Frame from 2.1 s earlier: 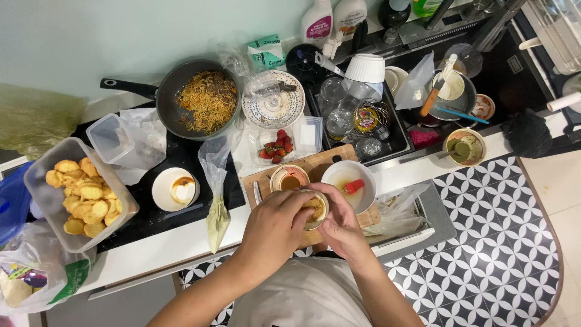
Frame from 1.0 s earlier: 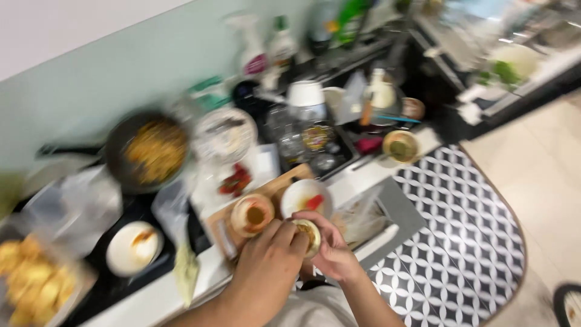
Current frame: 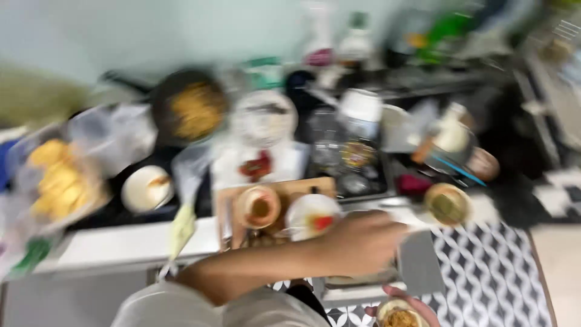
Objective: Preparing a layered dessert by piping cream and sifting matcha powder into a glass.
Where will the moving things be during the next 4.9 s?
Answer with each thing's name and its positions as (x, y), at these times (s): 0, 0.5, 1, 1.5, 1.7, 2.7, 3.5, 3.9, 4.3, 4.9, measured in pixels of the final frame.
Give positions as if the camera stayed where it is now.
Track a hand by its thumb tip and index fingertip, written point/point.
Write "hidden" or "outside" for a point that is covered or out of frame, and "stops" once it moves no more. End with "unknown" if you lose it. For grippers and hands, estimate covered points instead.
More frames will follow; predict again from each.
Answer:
small clear dessert glass: (250, 271) (234, 271) (131, 280) (91, 302) (85, 309) outside outside outside outside outside
piping bag of pale cream: (186, 204) (183, 191) outside outside outside outside outside outside outside outside
round golden biscuit: (246, 272) (232, 273) (131, 281) (88, 308) (80, 317) outside outside (84, 326) outside outside
left hand: (392, 246)/(396, 237) (189, 228)/(173, 220) outside outside outside outside outside outside outside outside

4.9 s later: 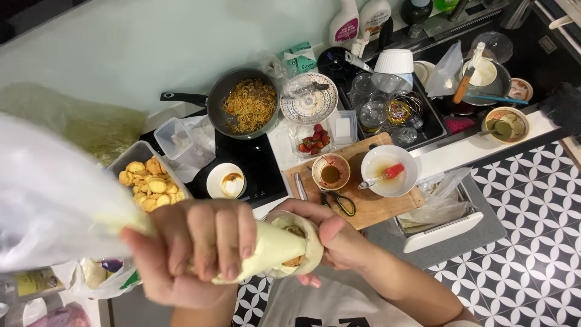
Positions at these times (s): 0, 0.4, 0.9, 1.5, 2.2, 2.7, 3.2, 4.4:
small clear dessert glass: (294, 243) (300, 241) (305, 257) (303, 248) (327, 217) (355, 203) (334, 204) (374, 192)
piping bag of pale cream: (127, 218) (145, 181) (122, 264) (180, 236) (222, 176) (263, 174) (265, 183) (265, 183)
round golden biscuit: (295, 245) (300, 235) (307, 257) hidden hidden hidden hidden hidden
left hand: (114, 231)/(175, 271) (140, 186)/(178, 246) (91, 296)/(177, 309) (184, 282)/(219, 305) (256, 208)/(238, 195) (259, 202)/(245, 195) (157, 193)/(151, 180) (145, 196)/(135, 191)
right hand: (341, 218)/(271, 226) (334, 194)/(270, 238) (342, 213)/(281, 236) (332, 207)/(275, 232) (351, 230)/(321, 195) (347, 227)/(351, 186) (326, 227)/(331, 186) (366, 210)/(372, 175)

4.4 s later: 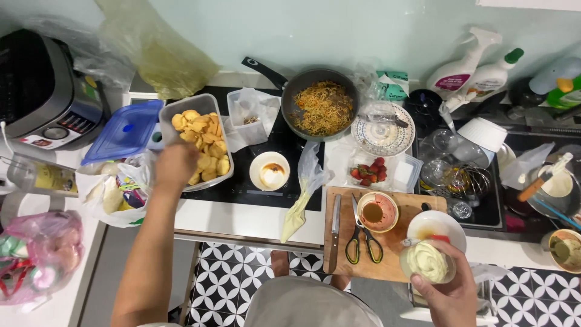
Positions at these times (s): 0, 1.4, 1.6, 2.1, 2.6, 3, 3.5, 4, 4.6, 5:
small clear dessert glass: (427, 263) (484, 291) (481, 287) (433, 253) (389, 240) (358, 239) (357, 240) (404, 251) (470, 272) (493, 292)
round golden biscuit: hidden (379, 212) (383, 215) (395, 216) (395, 243) (363, 240) (359, 242) (404, 253) (469, 274) (494, 295)
round golden biscuit: hidden hidden hidden hidden hidden hidden hidden hidden (363, 208) (378, 213)
left hand: (194, 150)/(187, 142) (370, 217)/(372, 215) (384, 232)/(376, 223) (394, 219)/(389, 218) (395, 247)/(392, 235) (361, 248)/(363, 240) (217, 159)/(217, 158) (203, 165)/(205, 156) (354, 204)/(358, 194) (368, 214)/(371, 214)
right hand: (411, 276)/(430, 244) (466, 302)/(490, 272) (463, 300)/(486, 268) (414, 265)/(444, 234) (372, 256)/(395, 217) (348, 259)/(361, 217) (340, 255)/(359, 220) (384, 263)/(410, 233) (445, 278)/(482, 257) (464, 296)/(506, 277)

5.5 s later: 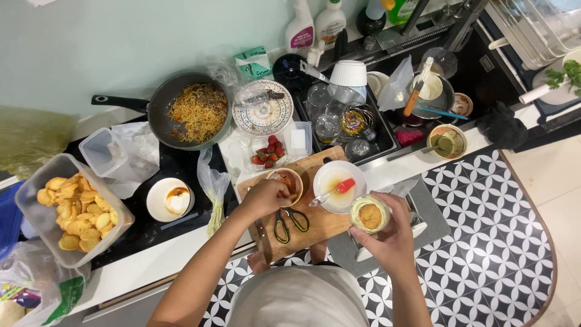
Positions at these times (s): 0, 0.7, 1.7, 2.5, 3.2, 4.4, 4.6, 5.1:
small clear dessert glass: (369, 215) (306, 214) (294, 215) (302, 215) (319, 212) (329, 209) (344, 209) (376, 209)
round golden biscuit: (287, 190) (304, 214) (295, 217) (303, 217) (320, 212) (330, 210) (344, 210) (376, 210)
round golden biscuit: hidden hidden hidden hidden hidden (231, 193) (286, 186) (288, 186)
left hand: (289, 204)/(287, 198) (299, 217)/(295, 208) (61, 233)/(65, 231) (112, 237)/(102, 228) (109, 226)/(103, 223) (220, 194)/(219, 186) (285, 190)/(283, 184) (292, 205)/(289, 199)
right hand: (351, 230)/(372, 195) (293, 231)/(312, 191) (284, 236)/(298, 197) (293, 234)/(306, 198) (309, 229)/(325, 194) (315, 227)/(335, 192) (328, 227)/(350, 192) (360, 226)/(383, 193)

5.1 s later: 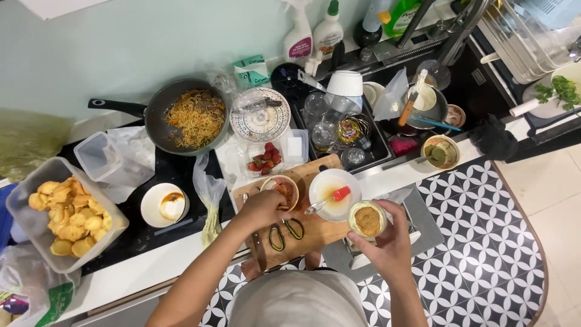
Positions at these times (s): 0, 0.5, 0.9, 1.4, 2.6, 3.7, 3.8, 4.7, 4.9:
small clear dessert glass: (367, 219) (324, 216) (289, 237) (275, 245) (257, 271) (223, 265) (220, 268) (225, 276) (220, 283)
piping bag of pale cream: (211, 200) (211, 200) (211, 200) (211, 200) (209, 207) (10, 244) (24, 243) (66, 244) (70, 234)
round golden biscuit: (367, 220) (325, 215) hidden hidden hidden hidden hidden hidden hidden
round golden biscuit: (281, 194) (277, 192) (283, 240) (266, 249) (256, 272) (223, 264) (220, 268) (210, 296) (206, 302)
left hand: (285, 213)/(282, 207) (271, 189)/(272, 187) (281, 239)/(278, 227) (268, 257)/(264, 247) (217, 245)/(198, 242) (31, 277)/(56, 294) (37, 259)/(79, 293) (78, 246)/(106, 293) (89, 238)/(109, 289)
right hand: (350, 236)/(374, 204) (327, 237)/(329, 196) (310, 248)/(286, 208) (294, 256)/(272, 215) (258, 309)/(259, 262) (214, 292)/(242, 232) (208, 296)/(238, 237) (209, 311)/(236, 234) (211, 319)/(232, 234)

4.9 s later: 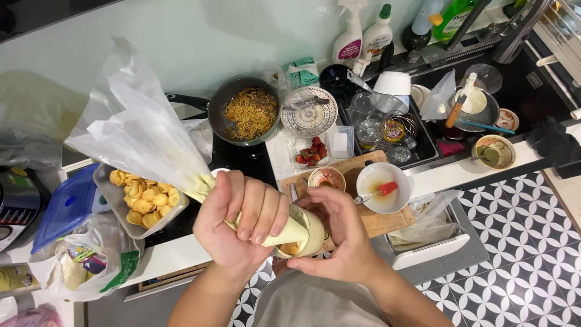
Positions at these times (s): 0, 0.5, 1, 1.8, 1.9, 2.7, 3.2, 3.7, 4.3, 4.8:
small clear dessert glass: (300, 233) (306, 234) (317, 226) (318, 230) (316, 230) (282, 239) (281, 236) (263, 235) (249, 229) (249, 229)
piping bag of pale cream: (186, 177) (191, 175) (210, 157) (212, 176) (211, 176) (152, 210) (161, 238) (127, 228) (226, 238) (446, 233)
round golden biscuit: (289, 248) (295, 253) (310, 227) hidden hidden hidden hidden hidden hidden hidden
left hand: (215, 171)/(226, 215) (219, 171)/(226, 219) (234, 155)/(229, 206) (242, 181)/(250, 221) (242, 184)/(251, 227) (177, 207)/(211, 244) (203, 237)/(227, 264) (142, 204)/(179, 212) (263, 240)/(268, 232) (423, 239)/(421, 235)
right hand: (291, 265)/(312, 191) (319, 256)/(308, 183) (341, 200)/(293, 194) (328, 199)/(291, 203) (328, 199)/(290, 202) (277, 275)/(282, 193) (268, 271)/(273, 196) (254, 255)/(251, 208) (350, 258)/(353, 236) (451, 248)/(467, 225)

